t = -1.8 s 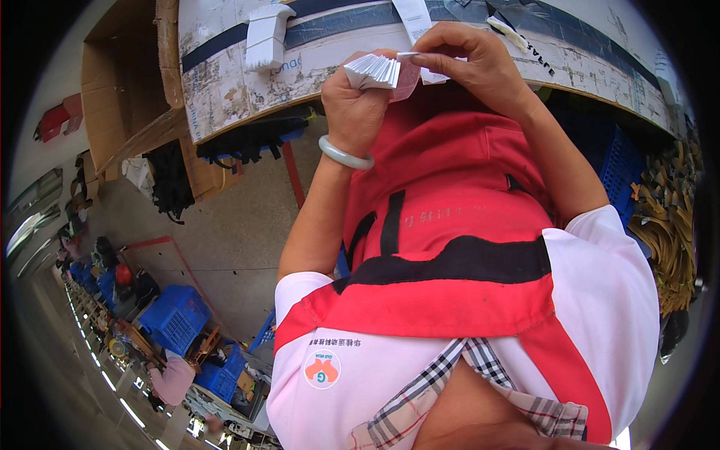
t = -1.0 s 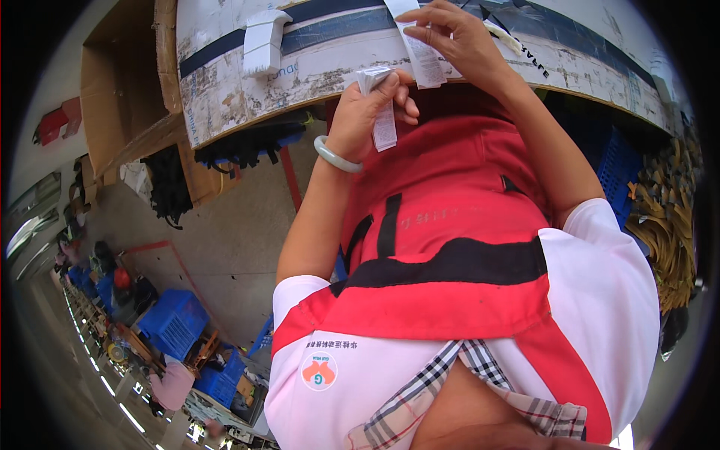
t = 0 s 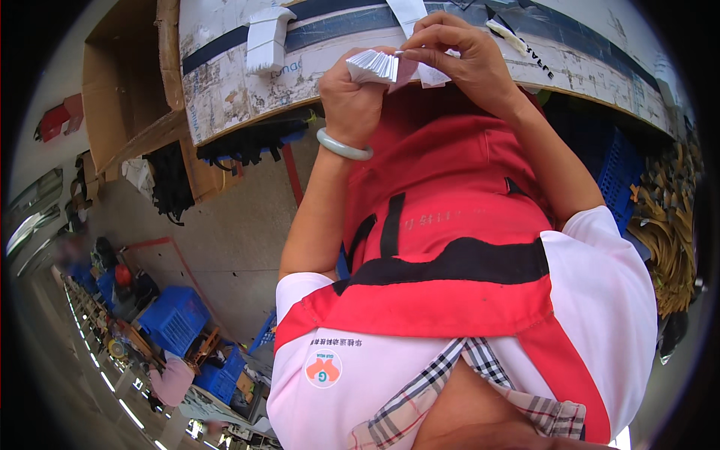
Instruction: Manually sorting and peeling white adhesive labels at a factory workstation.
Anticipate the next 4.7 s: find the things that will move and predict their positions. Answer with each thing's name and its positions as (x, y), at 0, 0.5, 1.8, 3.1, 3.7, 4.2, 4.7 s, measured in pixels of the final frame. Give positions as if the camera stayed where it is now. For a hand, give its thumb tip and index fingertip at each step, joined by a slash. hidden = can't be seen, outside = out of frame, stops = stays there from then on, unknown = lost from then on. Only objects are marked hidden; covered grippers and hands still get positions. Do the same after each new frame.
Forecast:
bunch of folded white labels: (374, 67) (372, 80) (384, 94) (396, 113) (397, 114) (411, 112) (391, 10)
white printed label: (405, 70) (408, 90) hidden hidden hidden hidden hidden
left hand: (390, 65)/(392, 50) (388, 82)/(393, 70) (409, 92)/(411, 99) (423, 121)/(420, 129) (422, 116)/(424, 125) (426, 115)/(435, 116) (388, 15)/(391, 11)
right hand: (415, 57)/(408, 48) (415, 67)/(408, 63) (413, 93)/(400, 69) (422, 110)/(423, 103) (421, 115)/(421, 105) (429, 89)/(429, 85) (435, 1)/outside

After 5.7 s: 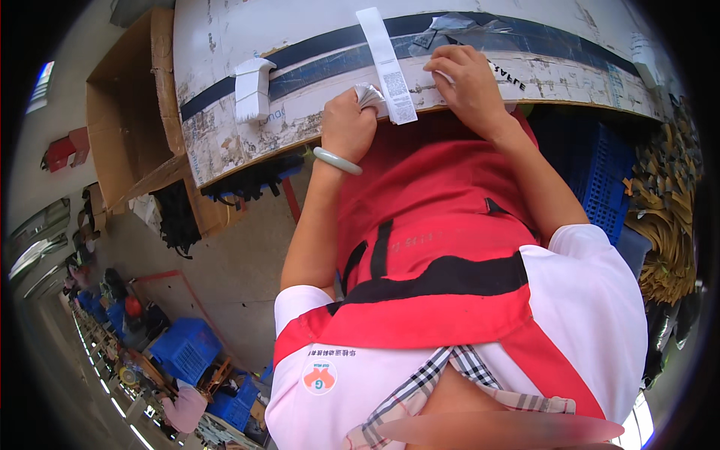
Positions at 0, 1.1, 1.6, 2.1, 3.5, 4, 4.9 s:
bunch of folded white labels: (369, 97) (357, 116) (359, 120) (372, 145) (358, 117) (367, 132) (370, 127)
small cream-colored bundle: (446, 74) (470, 63) stops
white printed label: hidden (386, 124) (389, 126) (393, 150) hidden hidden hidden
white printed label: hidden hidden hidden hidden (387, 124) (383, 149) hidden
left hand: (369, 104)/(377, 98) (372, 125)/(374, 107) (376, 124)/(380, 109) (368, 108)/(405, 124) (372, 121)/(376, 106) (375, 113)/(397, 122) (390, 126)/(393, 131)
right hand: (439, 71)/(435, 62) (396, 102)/(393, 90) (396, 110)/(394, 102) (390, 116)/(390, 117) (395, 105)/(393, 101) (389, 110)/(385, 109) (382, 128)/(372, 104)

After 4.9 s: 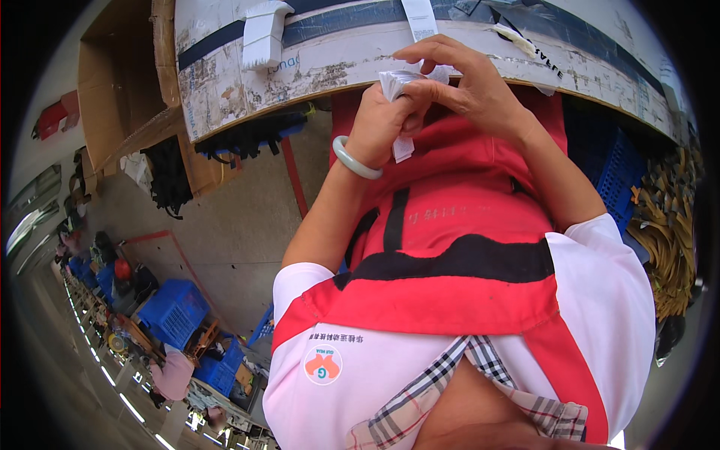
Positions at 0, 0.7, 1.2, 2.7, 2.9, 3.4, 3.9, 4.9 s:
bunch of folded white labels: (398, 87) (414, 97) (402, 84) (383, 85) (385, 77) (361, 55) (376, 53) (379, 74)
white printed label: hidden hidden (426, 37) (408, 108) (399, 115) hidden hidden hidden
white printed label: hidden hidden hidden hidden (427, 41) (423, 39) (403, 71) (407, 114)
left hand: (421, 90)/(423, 95) (438, 107)/(444, 111) (429, 86)/(436, 93) (408, 65)/(425, 76) (399, 67)/(418, 74) (393, 48)/(395, 48) (397, 49)/(392, 39) (398, 56)/(415, 70)
right hand: (414, 89)/(405, 62) (429, 104)/(421, 90) (427, 19)/(420, 5) (414, 73)/(414, 76) (422, 31)/(417, 19) (420, 22)/(419, 14) (417, 38)/(413, 30) (417, 79)/(416, 82)

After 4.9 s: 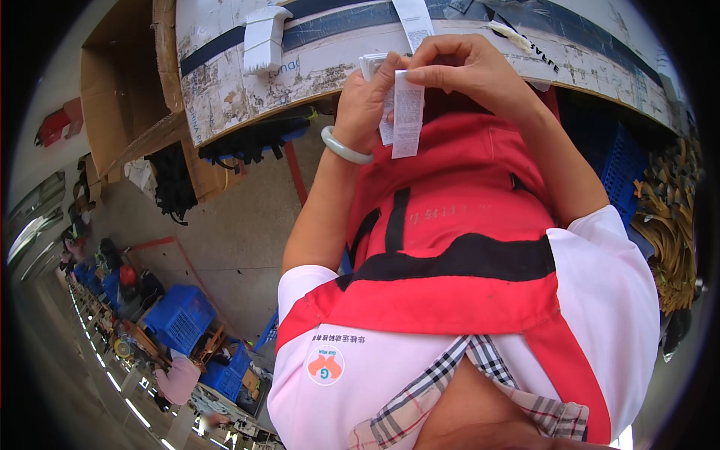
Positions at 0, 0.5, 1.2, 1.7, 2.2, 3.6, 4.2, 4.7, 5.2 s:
bunch of folded white labels: (378, 74) (390, 84) (389, 86) (392, 92) (412, 105) (403, 104) (394, 98) (381, 66) (373, 76)
white printed label: (407, 112) (409, 125) (406, 130) (409, 134) hidden hidden hidden hidden hidden
white printed label: hidden hidden hidden hidden hidden hidden (417, 37) (407, 77) (408, 81)
left hand: (396, 55)/(414, 69) (429, 96)/(427, 89) (426, 104)/(425, 94) (416, 96)/(420, 104) (438, 115)/(446, 122) (427, 110)/(431, 111) (420, 103)/(426, 103) (399, 66)/(400, 50) (395, 77)/(393, 60)
right hand: (415, 77)/(415, 81) (415, 80)/(415, 74) (414, 84)/(414, 76) (417, 90)/(418, 83) (423, 98)/(425, 97) (502, 19)/(500, 14) (439, 18)/(432, 6) (419, 54)/(411, 49) (420, 65)/(419, 58)

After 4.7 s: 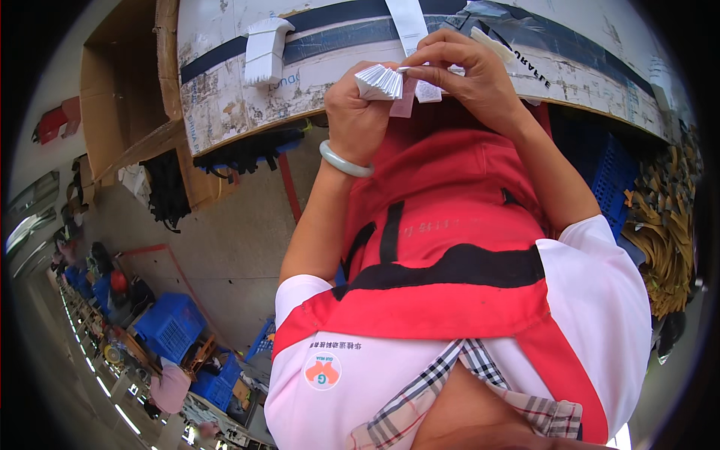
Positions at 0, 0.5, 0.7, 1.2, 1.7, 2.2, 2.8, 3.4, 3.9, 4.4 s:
bunch of folded white labels: (379, 83) (371, 93) (373, 93) (368, 77) (391, 32) (376, 71) (383, 87) (391, 105) (389, 90) (375, 79)
white printed label: (404, 94) (405, 99) (409, 102) (379, 122) hidden hidden hidden hidden hidden hidden
white printed label: hidden hidden hidden (418, 55) (421, 54) (417, 88) (419, 105) (405, 143) hidden hidden
white printed label: hidden hidden hidden hidden hidden hidden hidden hidden (426, 58) (409, 103)
left hand: (397, 84)/(398, 68) (393, 94)/(391, 78) (394, 95)/(395, 83) (392, 71)/(402, 75) (399, 39)/(400, 35) (401, 69)/(398, 55) (410, 90)/(409, 81) (423, 109)/(423, 107) (416, 95)/(421, 96) (397, 85)/(398, 71)
right hand: (417, 73)/(409, 68) (417, 84)/(416, 77) (417, 87)/(416, 82) (438, 33)/(434, 25) (441, 32)/(431, 23) (426, 61)/(422, 53) (425, 80)/(423, 79) (415, 94)/(413, 91) (429, 33)/(428, 26) (424, 70)/(419, 60)

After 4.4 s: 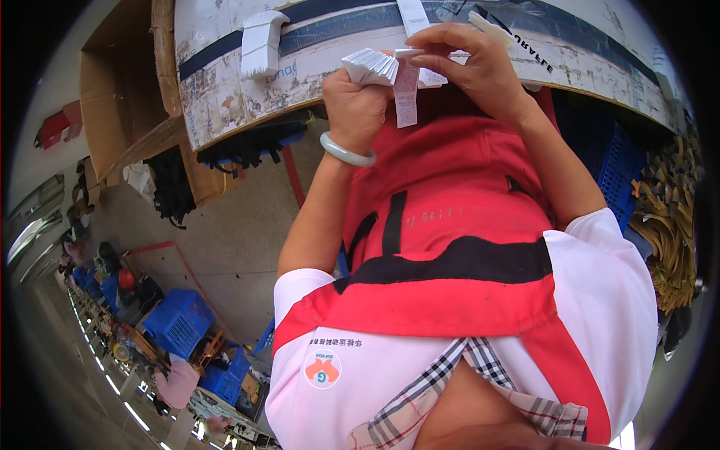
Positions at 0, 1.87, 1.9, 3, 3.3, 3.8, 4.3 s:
bunch of folded white labels: (371, 67) (369, 69) (369, 68) (384, 84) (379, 73) (381, 68) (363, 65)
white printed label: hidden (397, 75) (401, 68) (392, 126) hidden hidden hidden
white printed label: hidden hidden hidden hidden (422, 44) (422, 35) (399, 60)
left hand: (393, 72)/(394, 58) (387, 71)/(391, 61) (385, 72)/(389, 57) (402, 76)/(414, 84) (403, 70)/(413, 72) (403, 73)/(408, 69) (382, 67)/(387, 56)
right hand: (420, 56)/(414, 46) (417, 50)/(409, 38) (415, 54)/(407, 43) (411, 61)/(401, 60) (421, 25)/(421, 18) (422, 24)/(419, 16) (412, 51)/(407, 47)

